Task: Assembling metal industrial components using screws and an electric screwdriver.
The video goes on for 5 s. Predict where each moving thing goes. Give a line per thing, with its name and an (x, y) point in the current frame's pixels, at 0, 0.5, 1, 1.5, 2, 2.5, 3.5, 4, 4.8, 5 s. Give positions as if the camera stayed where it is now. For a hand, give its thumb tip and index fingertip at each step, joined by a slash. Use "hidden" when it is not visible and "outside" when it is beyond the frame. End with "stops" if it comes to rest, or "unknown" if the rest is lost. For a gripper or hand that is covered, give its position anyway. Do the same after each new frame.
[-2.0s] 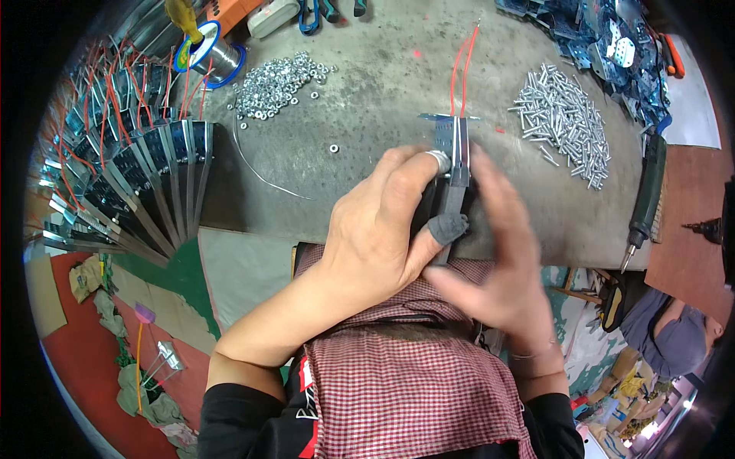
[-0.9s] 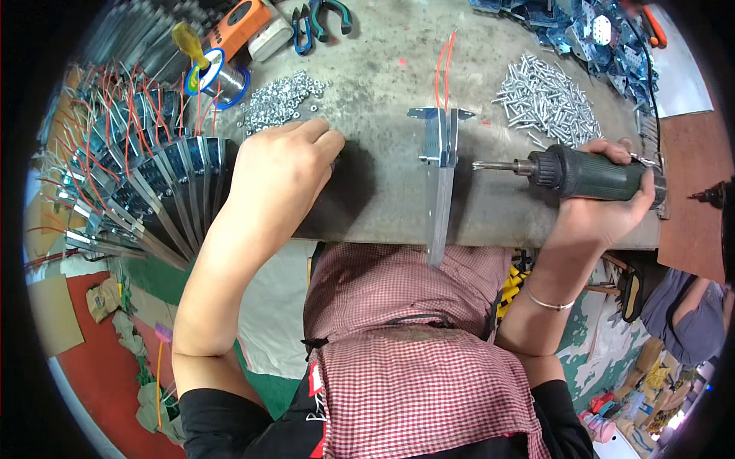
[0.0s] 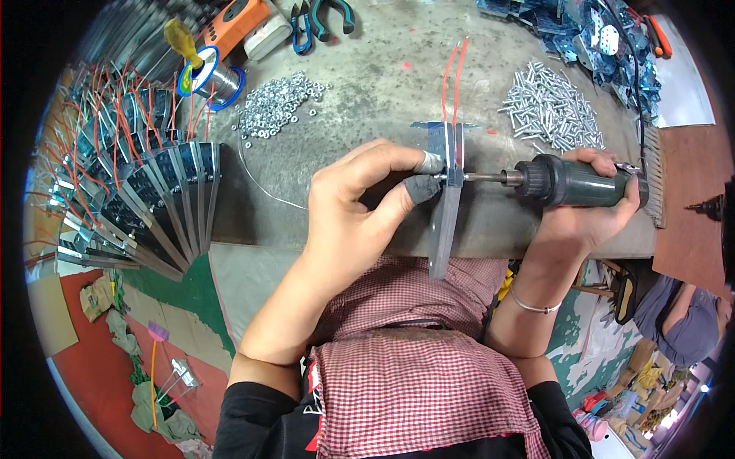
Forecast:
dark green electric screwdriver: (574, 184) (571, 189) (565, 179) (606, 171) (574, 183) (572, 183) (566, 180) (570, 183) (561, 186) (619, 192)
bracketed heating plate assembly with red wires: (449, 189) (444, 193) (422, 189) (508, 197) (447, 187) (447, 187) (436, 194) (436, 196) (428, 204) (437, 201)
left hand: (408, 188)/(418, 167) (441, 213)/(423, 182) (430, 209)/(396, 151) (449, 244)/(480, 203) (298, 159)/(287, 89) (320, 152)/(320, 150) (393, 219)/(399, 195) (409, 220)/(407, 197) (393, 232)/(397, 216) (391, 216)/(431, 177)
right hand: (633, 178)/(611, 158) (637, 189)/(616, 169) (628, 172)/(605, 155) (647, 182)/(632, 167) (628, 176)/(609, 152) (628, 175)/(608, 155) (628, 165)/(605, 149) (634, 169)/(609, 145) (629, 170)/(604, 150) (663, 174)/(639, 155)

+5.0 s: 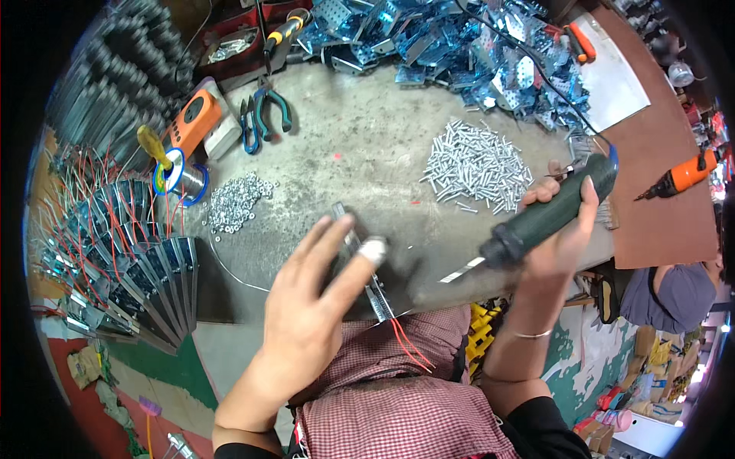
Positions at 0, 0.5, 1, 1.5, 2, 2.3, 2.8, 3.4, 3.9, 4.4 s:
dark green electric screwdriver: (549, 216) (572, 188) stops
bracketed heating plate assembly with red wires: (365, 273) (282, 295) (121, 349) (128, 345) (114, 341) stops
triangular heating plate with red wires: hidden hidden hidden hidden hidden hidden (159, 25) (266, 279) (409, 313) (372, 278)
blue perforated metal bracket: hidden hidden hidden (264, 7) outside hidden (157, 18) (365, 293) (419, 271) (380, 230)
left hand: (336, 288)/(359, 254) (286, 323)/(323, 258) (168, 339)/(105, 339) (183, 348)/(128, 344) (205, 349)/(149, 347) (208, 353)/(152, 356) (206, 383)/(163, 391) (277, 306)/(265, 216) (423, 309)/(419, 272) (356, 252)/(361, 218)
right hand: (590, 183)/(563, 175) (562, 108)/(566, 94) (548, 62)/(548, 66) outside/(275, 6) unknown

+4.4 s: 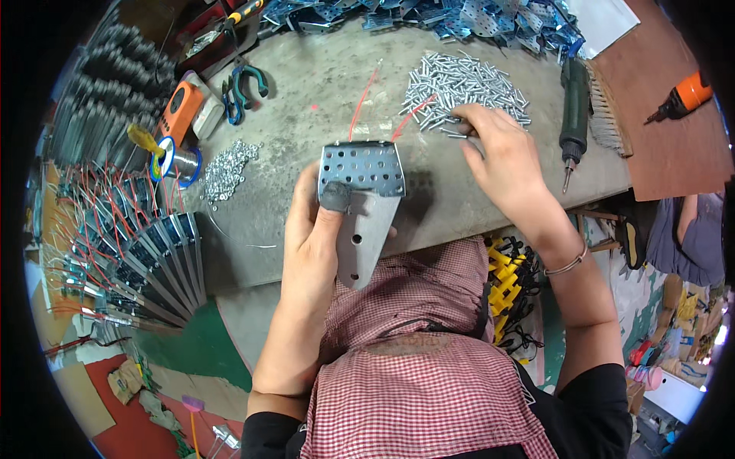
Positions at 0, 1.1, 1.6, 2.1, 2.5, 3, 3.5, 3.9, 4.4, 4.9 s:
triangular heating plate with red wires: (361, 218) (363, 213) (372, 212) (385, 224) (415, 187) (411, 198) (379, 192) (376, 197) (361, 196) (359, 204)
blue perforated metal bracket: (362, 168) (347, 161) (361, 163) (375, 169) (419, 143) (418, 157) (377, 149) (373, 155) (349, 156) (345, 162)
blue perforated metal bracket: hidden hidden hidden hidden hidden (371, 3) (333, 164) (348, 161) (329, 163) (329, 167)
small silver screw: hidden hidden (404, 173) (352, 199) hidden hidden hidden hidden hidden hidden
left hand: (337, 192)/(342, 161) (337, 198)/(339, 162) (354, 203)/(344, 164) (368, 231)/(356, 170) (368, 144)/(376, 108) (374, 8)/(369, 13) (312, 168)/(301, 145) (328, 159)/(315, 135) (344, 210)/(323, 173) (368, 218)/(330, 180)
right hand: (469, 141)/(462, 117) (416, 186)/(413, 174) (410, 184)/(401, 168) (372, 205)/(365, 196) (391, 214)/(426, 135) (398, 216)/(433, 152) (370, 215)/(393, 144) (363, 222)/(387, 155) (354, 229)/(365, 154) (576, 120)/(595, 96)

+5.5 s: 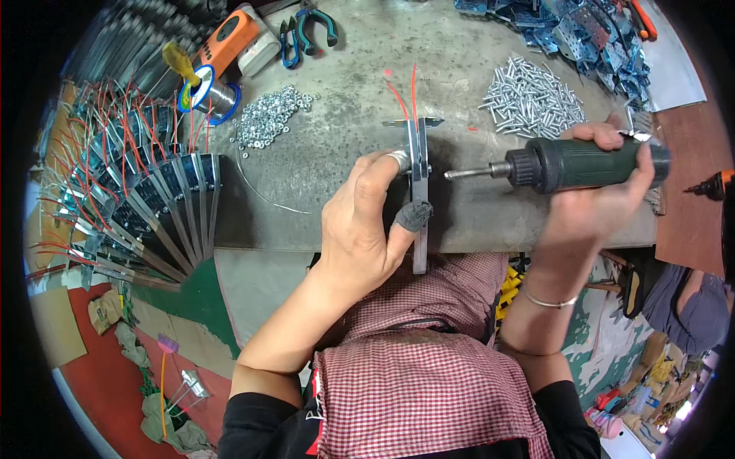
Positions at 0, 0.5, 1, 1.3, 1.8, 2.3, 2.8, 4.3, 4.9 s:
dark green electric screwdriver: (574, 164) (552, 164) (551, 165) (552, 165) (550, 154) (548, 159) (550, 163) (546, 169) (550, 160)
blue perforated metal bracket: (425, 142) (430, 138) (427, 143) (427, 143) (427, 143) (427, 143) (427, 140) (409, 143) (435, 133)
blue perforated metal bracket: (407, 142) (408, 140) (405, 147) (405, 147) (405, 147) (405, 147) (407, 141) (387, 144) (390, 129)
small silver nut: hidden hidden hidden hidden hidden (371, 166) (410, 169) (385, 177) hidden
left hand: (425, 209)/(398, 157) (431, 213)/(406, 155) (297, 154)/(306, 102) (289, 196)/(294, 151) (303, 199)/(305, 180) (357, 185)/(351, 161) (386, 184)/(390, 158) (409, 202)/(385, 161) (410, 223)/(381, 142)
right hand: (641, 148)/(614, 120) (611, 149)/(587, 139) (607, 149)/(583, 129) (608, 150)/(582, 130) (605, 145)/(584, 129) (607, 148)/(583, 134) (610, 149)/(587, 141) (610, 154)/(585, 144) (619, 154)/(593, 137)

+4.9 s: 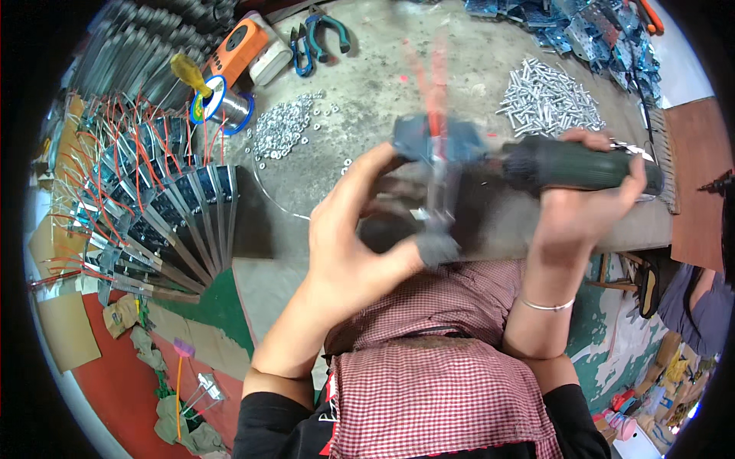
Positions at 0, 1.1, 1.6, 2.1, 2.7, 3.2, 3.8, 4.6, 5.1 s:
dark green electric screwdriver: (571, 165) (570, 174) (569, 176) (569, 178) (569, 177) (571, 180) (659, 161) (663, 170) (663, 170)
triangular heating plate with red wires: (440, 189) (438, 196) (443, 191) (441, 194) (439, 194) (443, 192) (276, 241) (140, 312) (145, 313)
blue perforated metal bracket: (462, 143) (459, 236) (464, 233) (462, 237) (460, 233) (465, 232) (251, 275) (109, 297) (114, 293)
blue perforated metal bracket: (416, 140) (442, 242) (448, 239) (446, 242) (446, 238) (449, 238) (266, 199) (125, 308) (131, 310)
left hand: (436, 233)/(406, 152) (414, 221)/(413, 196) (426, 221)/(418, 194) (420, 216)/(410, 197) (405, 222)/(412, 199) (419, 217)/(414, 206) (293, 237)/(280, 169) (193, 287)/(129, 306) (210, 290)/(143, 316)
right hand: (638, 158)/(612, 141) (626, 153)/(602, 150) (625, 154)/(603, 142) (626, 158)/(601, 142) (629, 159)/(605, 143) (633, 163)/(610, 151) (670, 148)/(658, 135) (483, 424)/(509, 388) unknown

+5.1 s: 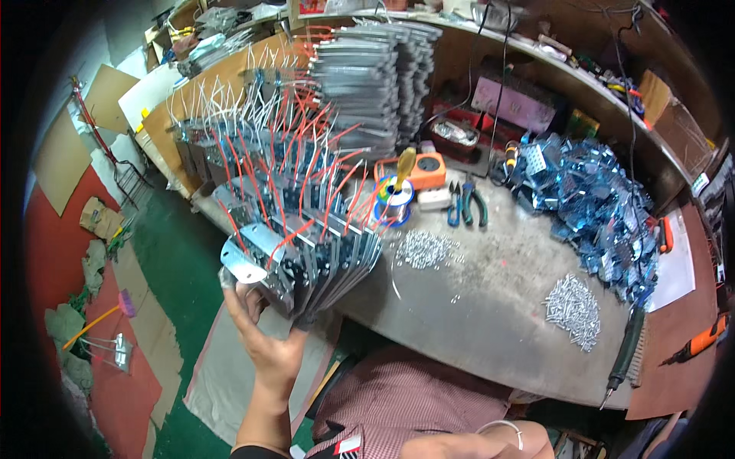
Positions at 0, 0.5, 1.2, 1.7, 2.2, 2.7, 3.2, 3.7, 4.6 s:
bunch of triangular heating plates: (342, 40) (342, 40) (342, 40) (342, 40) (336, 51) (340, 58) (364, 58) (544, 226) (536, 252)
left hand: (306, 309)/(226, 275) (263, 349)/(194, 300) (242, 343)/(190, 295) (228, 328)/(188, 296) (226, 314)/(193, 296) (229, 310)/(202, 289) (219, 327)/(193, 309) (414, 387)/(428, 378) (493, 285)/(498, 281)
right hand: outside outside outside (396, 118)/(407, 85) (372, 80)/(394, 46) (373, 85)/(383, 46) (394, 85)/(400, 50) (546, 263)/(574, 230) (586, 260)/(599, 237)

